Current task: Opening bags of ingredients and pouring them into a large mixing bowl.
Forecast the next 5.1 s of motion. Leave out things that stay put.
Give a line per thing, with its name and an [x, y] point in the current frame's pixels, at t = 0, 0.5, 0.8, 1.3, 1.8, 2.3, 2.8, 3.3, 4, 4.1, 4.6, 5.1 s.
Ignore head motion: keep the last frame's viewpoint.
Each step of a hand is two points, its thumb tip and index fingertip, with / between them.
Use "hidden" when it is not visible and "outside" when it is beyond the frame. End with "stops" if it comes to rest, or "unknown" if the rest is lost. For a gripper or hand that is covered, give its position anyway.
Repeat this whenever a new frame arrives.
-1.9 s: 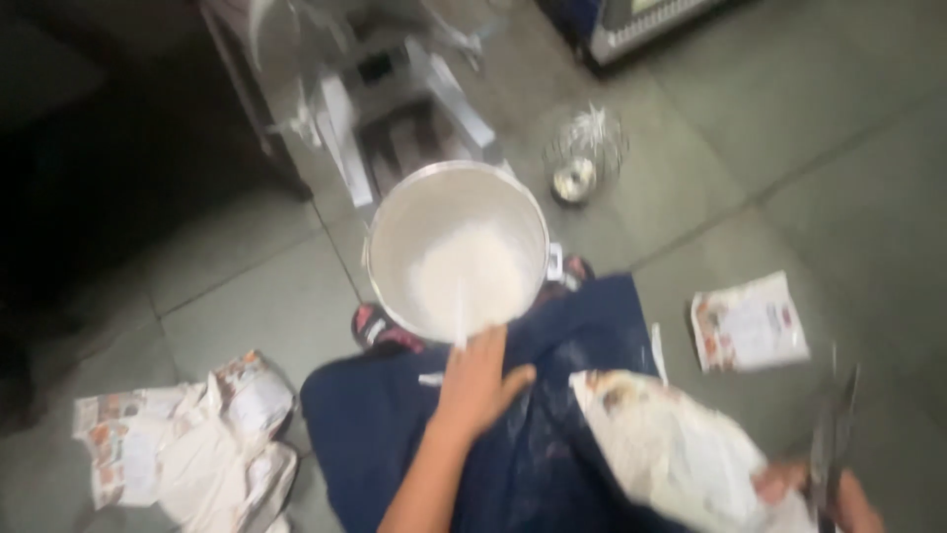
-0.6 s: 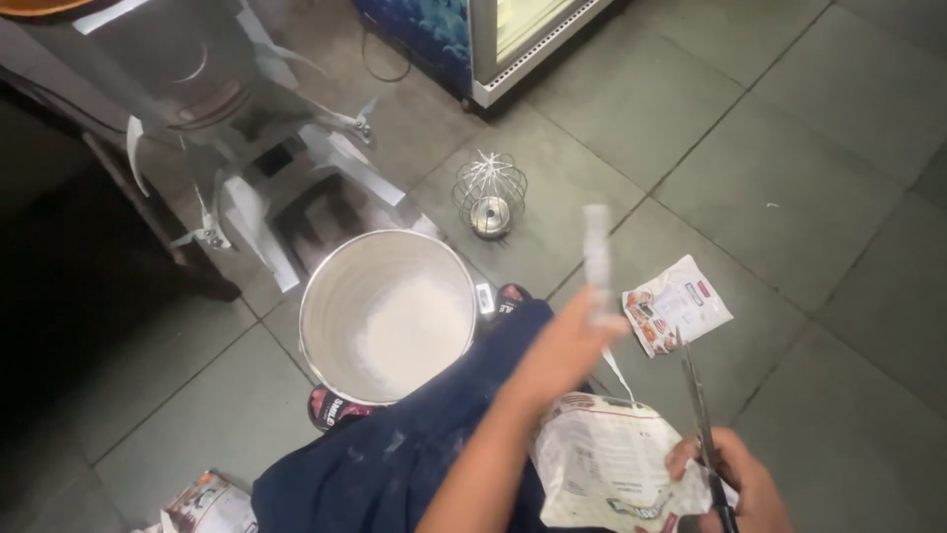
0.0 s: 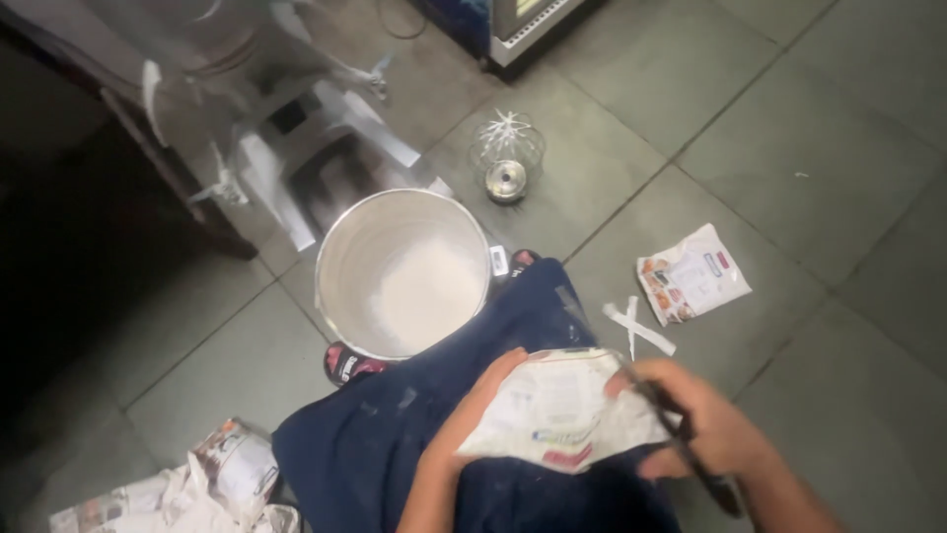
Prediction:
large black-handled scissors: [673, 432] [703, 397] [617, 445] [604, 393] [480, 385] [481, 369] [481, 382] [487, 366] [487, 378] stops
white printed ingredient bag: [559, 410] [561, 399] [554, 401] [520, 370] [421, 326] [438, 324] [438, 330] [428, 312] [444, 339] [444, 332] [437, 325] [444, 318]
left hand: [521, 402]/[522, 358] [520, 355]/[553, 359] [504, 370]/[540, 381] [485, 424]/[480, 362] [412, 344]/[391, 332] [396, 322]/[404, 327] [391, 307]/[396, 334] [433, 331]/[435, 352] [444, 338]/[445, 354] [443, 336]/[445, 350] [438, 328]/[444, 339] [453, 338]/[451, 365]
right hand: [639, 463]/[623, 393] [685, 450]/[668, 362] [591, 436]/[611, 363] [565, 407]/[568, 306] [456, 350]/[445, 332] [459, 339]/[447, 351] [463, 348]/[452, 358] [481, 333]/[457, 347] [481, 350]/[475, 367] [476, 345]/[467, 358] [473, 343]/[456, 354] [473, 362]/[469, 366]

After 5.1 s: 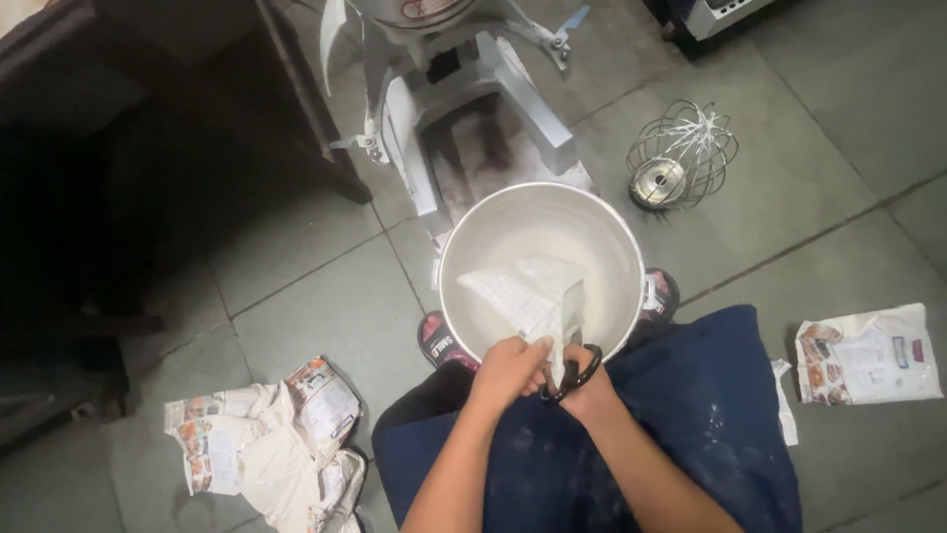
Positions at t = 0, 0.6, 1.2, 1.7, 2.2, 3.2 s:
large black-handled scissors: [571, 367] [572, 366] [576, 340] [581, 344] [596, 344] [611, 361]
white printed ingredient bag: [533, 303] [521, 303] [534, 310] [524, 296] [525, 291] [524, 274]
left hand: [542, 337]/[538, 365] [508, 316]/[504, 345] [520, 303]/[513, 307] [520, 285]/[514, 299] [513, 282]/[509, 294] [507, 273]/[503, 282]
right hand: [559, 351]/[554, 354] [561, 349]/[566, 353] [582, 338]/[587, 315] [591, 355]/[591, 329] [595, 357]/[597, 340] [605, 371]/[605, 340]

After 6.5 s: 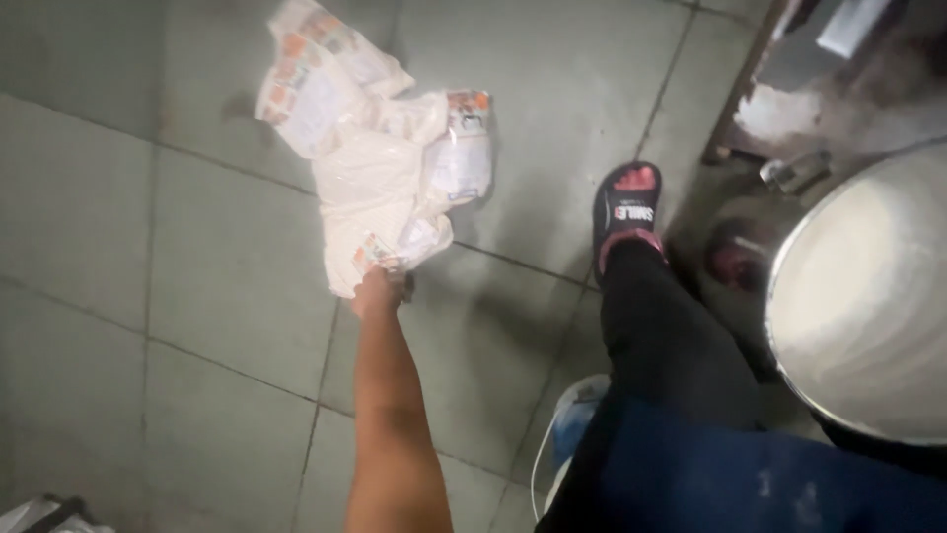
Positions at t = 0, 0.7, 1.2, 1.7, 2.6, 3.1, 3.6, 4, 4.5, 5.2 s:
white printed ingredient bag: [407, 247] [437, 368] [440, 433] outside outside outside outside outside outside outside
left hand: [397, 283]/[376, 271] [413, 380]/[405, 380] outside unknown

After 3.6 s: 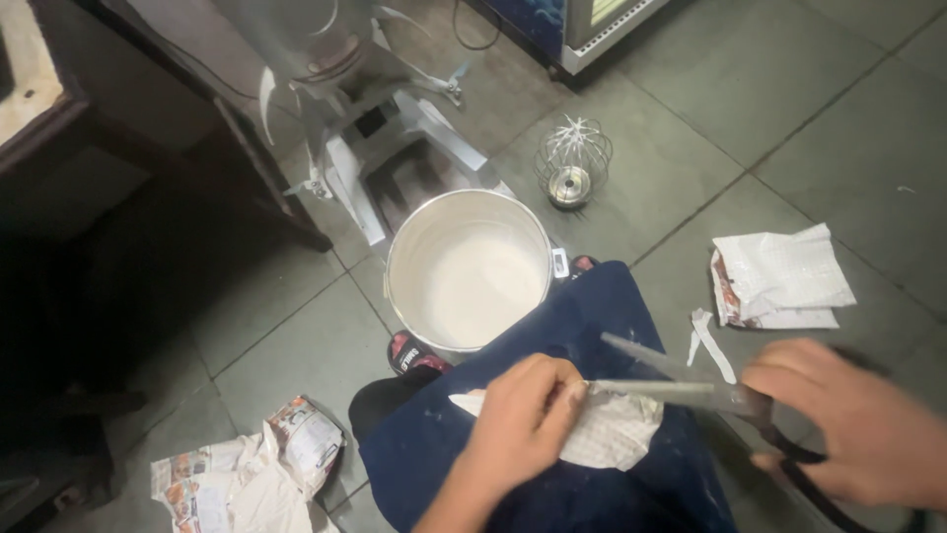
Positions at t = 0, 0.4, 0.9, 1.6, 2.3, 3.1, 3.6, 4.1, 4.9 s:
large black-handled scissors: [735, 400] [700, 396] [683, 398] [728, 419] [726, 435] [755, 430] [807, 341] [800, 361] [761, 361]
white printed ingredient bag: [604, 425] [616, 433] [617, 425] [627, 416] [586, 391] [569, 381] [674, 389] [697, 374] [649, 377]
left hand: [575, 390]/[569, 385] [591, 415]/[595, 401] [592, 421]/[600, 403] [615, 399]/[609, 398] [649, 399]/[648, 390] [693, 383]/[691, 372] [684, 404]/[680, 373] [662, 381]/[662, 370] [586, 350]/[583, 342]
right hand: [751, 459]/[740, 376] [786, 444]/[706, 374] [772, 423]/[713, 378] [728, 487]/[746, 406] [685, 469]/[713, 404] [708, 443]/[726, 394] [747, 396]/[771, 343] [749, 376]/[785, 336] [732, 375]/[774, 341]

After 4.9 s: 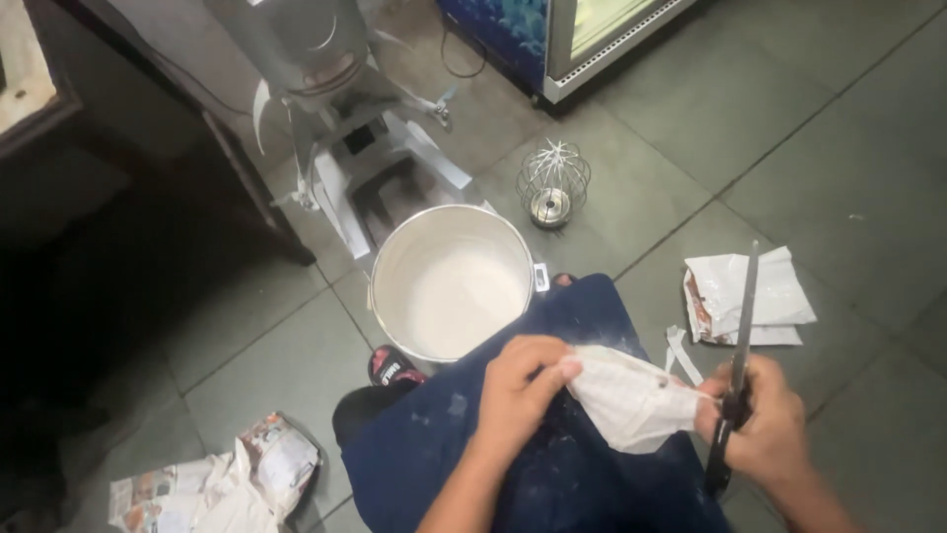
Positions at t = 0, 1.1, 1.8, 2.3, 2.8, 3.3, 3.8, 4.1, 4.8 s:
large black-handled scissors: [735, 388] [805, 373] [769, 435] [860, 384] [854, 477] [809, 438] [806, 432] [799, 427] [803, 434]
white printed ingredient bag: [633, 400] [654, 387] [656, 418] [636, 401] [611, 395] stops
left hand: [577, 369]/[573, 361] [603, 373]/[602, 351] [616, 386]/[600, 376] [555, 359]/[568, 354] [523, 336]/[539, 336] [537, 334]/[548, 337] stops
right hand: [709, 402]/[746, 369] [756, 391]/[796, 375] [727, 430]/[755, 387] [788, 442]/[811, 385] outside/[879, 464] [861, 532]/[825, 411] [849, 524]/[819, 405] [847, 520]/[809, 401] [838, 506]/[822, 415]

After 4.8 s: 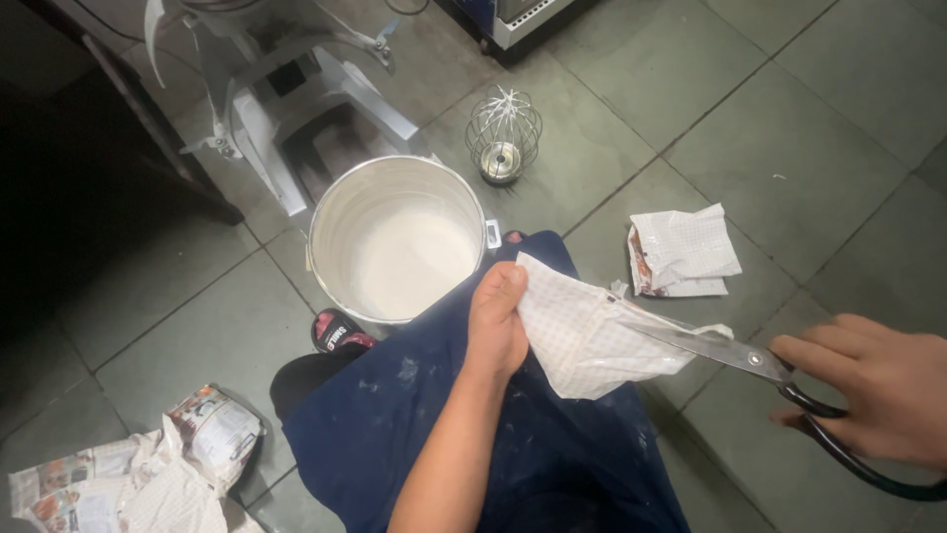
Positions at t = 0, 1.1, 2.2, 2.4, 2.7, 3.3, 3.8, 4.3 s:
large black-handled scissors: [758, 361] [718, 367] [704, 391] [703, 419] [763, 454] [637, 372] [630, 367] [555, 325]
white printed ingredient bag: [595, 338] [599, 342] [643, 383] [652, 391] [621, 394] [579, 376] [586, 398] [503, 353]
thin white packaging strip: hidden hidden [743, 348] [738, 346] [626, 260] stops
left hand: [515, 271]/[527, 275] [540, 277]/[551, 281] [650, 346]/[653, 329] [667, 359]/[666, 343] [605, 355]/[604, 346] [537, 397]/[545, 319] [550, 445]/[531, 319] [492, 372]/[454, 296]
right hand: [785, 423]/[775, 344] [723, 416]/[730, 346] [678, 445]/[701, 385] [673, 459]/[698, 406] [713, 471]/[740, 418] [594, 438]/[617, 355] [594, 413]/[600, 349] [530, 410]/[540, 306]

